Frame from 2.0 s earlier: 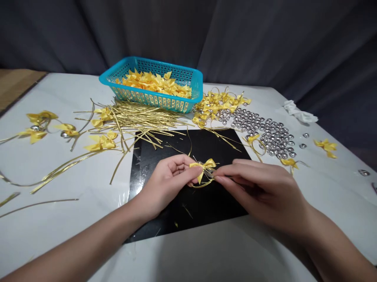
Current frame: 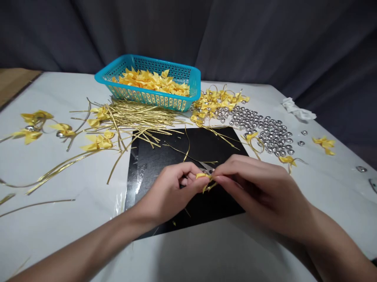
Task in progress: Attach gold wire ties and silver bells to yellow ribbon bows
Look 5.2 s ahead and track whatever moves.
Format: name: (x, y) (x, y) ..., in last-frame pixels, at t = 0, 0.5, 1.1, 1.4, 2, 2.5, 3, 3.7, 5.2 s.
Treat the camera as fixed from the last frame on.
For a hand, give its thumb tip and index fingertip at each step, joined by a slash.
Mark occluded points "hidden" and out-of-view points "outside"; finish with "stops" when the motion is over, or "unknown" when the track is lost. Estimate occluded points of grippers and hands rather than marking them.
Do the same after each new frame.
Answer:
yellow ribbon bow with gold loop: (205, 179) (211, 192) (204, 168) (205, 167) (205, 168) (206, 169) (206, 185) stops
sewing needle with gold thread: (212, 177) (210, 183) (207, 180) (205, 179) (198, 157) (197, 156) (204, 167) (220, 157) (274, 165)
left hand: (210, 177)/(202, 188) (214, 191)/(203, 203) (206, 168)/(201, 179) (206, 167)/(201, 179) (205, 170)/(201, 180) (207, 174)/(201, 183) (213, 185)/(202, 193) (213, 179)/(200, 188) (206, 185)/(195, 189)
right hand: (219, 177)/(214, 184) (210, 173)/(211, 184) (216, 186)/(207, 187) (214, 185)/(208, 189) (208, 178)/(206, 179) (205, 175)/(211, 164) (206, 170)/(209, 177) (218, 158)/(219, 168) (266, 140)/(290, 144)

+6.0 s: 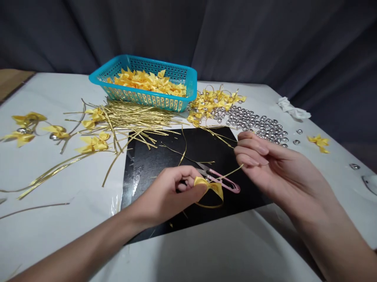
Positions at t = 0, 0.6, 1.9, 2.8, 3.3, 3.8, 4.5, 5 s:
yellow ribbon bow with gold loop: (210, 186) (208, 186) (207, 188) (207, 177) (205, 171) (204, 171) (205, 169) (191, 157)
sewing needle with gold thread: (256, 155) (262, 158) (303, 157) (281, 128) (231, 166) hidden hidden hidden
left hand: (208, 186)/(200, 193) (209, 181)/(199, 193) (204, 191)/(194, 196) (205, 176)/(196, 182) (206, 173)/(198, 165) (206, 172)/(201, 178) (204, 169)/(203, 181) (193, 157)/(191, 168)
right hand: (246, 139)/(264, 137) (249, 138)/(268, 138) (283, 132)/(309, 122) (273, 123)/(285, 126) (231, 163)/(225, 164) unknown

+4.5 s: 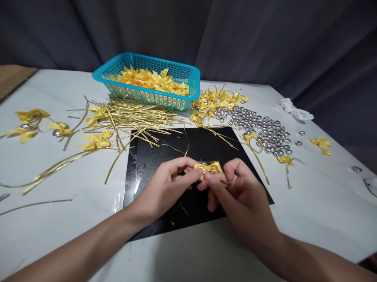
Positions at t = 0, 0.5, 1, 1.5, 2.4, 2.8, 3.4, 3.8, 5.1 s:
yellow ribbon bow with gold loop: (208, 168) (194, 156) (197, 160) (201, 166) (210, 184) (214, 193) (199, 166) (200, 167) (198, 159)
sewing needle with gold thread: hidden hidden (209, 163) (215, 172) (212, 175) (211, 176) (210, 168) (207, 173) (200, 168)
left hand: (207, 168)/(206, 180) (196, 156)/(195, 167) (200, 159)/(195, 170) (204, 165)/(193, 177) (209, 194)/(208, 205) (214, 193)/(203, 203) (203, 167)/(190, 178) (204, 167)/(189, 178) (201, 161)/(200, 170)
right hand: (205, 172)/(229, 180) (200, 170)/(200, 169) (208, 161)/(207, 166) (219, 170)/(221, 178) (207, 187)/(204, 201) (209, 167)/(213, 176) (214, 172)/(208, 172) (210, 176)/(208, 181) (201, 171)/(204, 186)

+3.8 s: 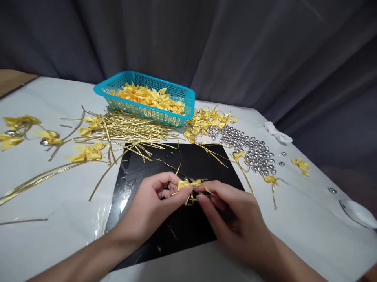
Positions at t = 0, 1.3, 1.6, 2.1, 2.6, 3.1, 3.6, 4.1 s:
yellow ribbon bow with gold loop: (190, 186) (188, 178) (182, 172) (194, 189) (205, 216) (192, 189) (189, 185) (189, 186)
sewing needle with gold thread: (197, 193) (190, 187) (189, 186) (204, 202) (198, 203) (203, 196) (191, 194) (191, 194)
left hand: (194, 186)/(178, 197) (191, 180)/(190, 189) (185, 173)/(183, 183) (196, 189)/(190, 201) (207, 214)/(197, 228) (195, 188)/(190, 199) (191, 185)/(189, 193) (191, 184)/(186, 197)
right hand: (199, 196)/(197, 201) (190, 190)/(193, 206) (193, 189)/(194, 200) (210, 205)/(214, 218) (197, 194)/(197, 197) (203, 189)/(206, 194) (197, 198)/(192, 207) (198, 202)/(190, 209)

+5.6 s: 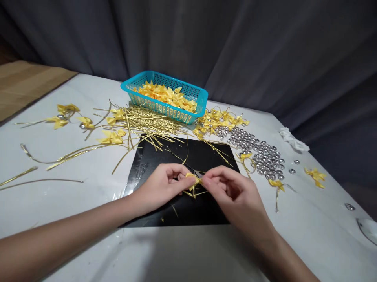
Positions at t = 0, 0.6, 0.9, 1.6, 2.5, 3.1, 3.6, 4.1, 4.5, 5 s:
yellow ribbon bow with gold loop: (194, 180) (195, 173) (195, 171) (193, 166) (192, 165) (191, 166) (189, 162) (192, 180) (201, 188) (199, 187)
sewing needle with gold thread: (199, 179) (194, 183) (192, 182) (194, 174) (194, 176) (194, 175) (199, 171) (195, 169) (207, 171) (218, 165)
left hand: (201, 180)/(193, 187) (198, 173)/(194, 181) (197, 173)/(193, 180) (194, 167)/(189, 177) (192, 166)/(189, 175) (192, 166)/(189, 176) (192, 163)/(187, 174) (202, 179)/(195, 187) (202, 188)/(195, 196) (199, 189)/(190, 197)
right hand: (202, 180)/(203, 184) (198, 187)/(196, 198) (195, 185)/(190, 190) (196, 178)/(198, 186) (197, 179)/(195, 182) (195, 178)/(199, 183) (201, 171)/(208, 176) (195, 174)/(193, 176) (208, 160)/(209, 164) (217, 160)/(217, 166)

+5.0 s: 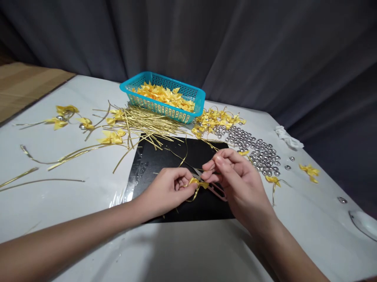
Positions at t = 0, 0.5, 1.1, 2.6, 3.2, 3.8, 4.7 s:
yellow ribbon bow with gold loop: (199, 183) (200, 185) (202, 191) (199, 192) (196, 172) (194, 166) (193, 166)
sewing needle with gold thread: (217, 161) (245, 153) (232, 148) (234, 166) (221, 153) hidden hidden
left hand: (198, 186)/(190, 193) (200, 186)/(191, 193) (201, 191)/(193, 197) (195, 195)/(190, 201) (198, 173)/(193, 181) (195, 168)/(192, 171) (194, 167)/(188, 164)
right hand: (215, 156)/(215, 162) (235, 157)/(237, 165) (230, 149)/(231, 154) (233, 161)/(237, 158) (217, 154)/(221, 157) (200, 166)/(203, 174) (201, 173)/(209, 179)

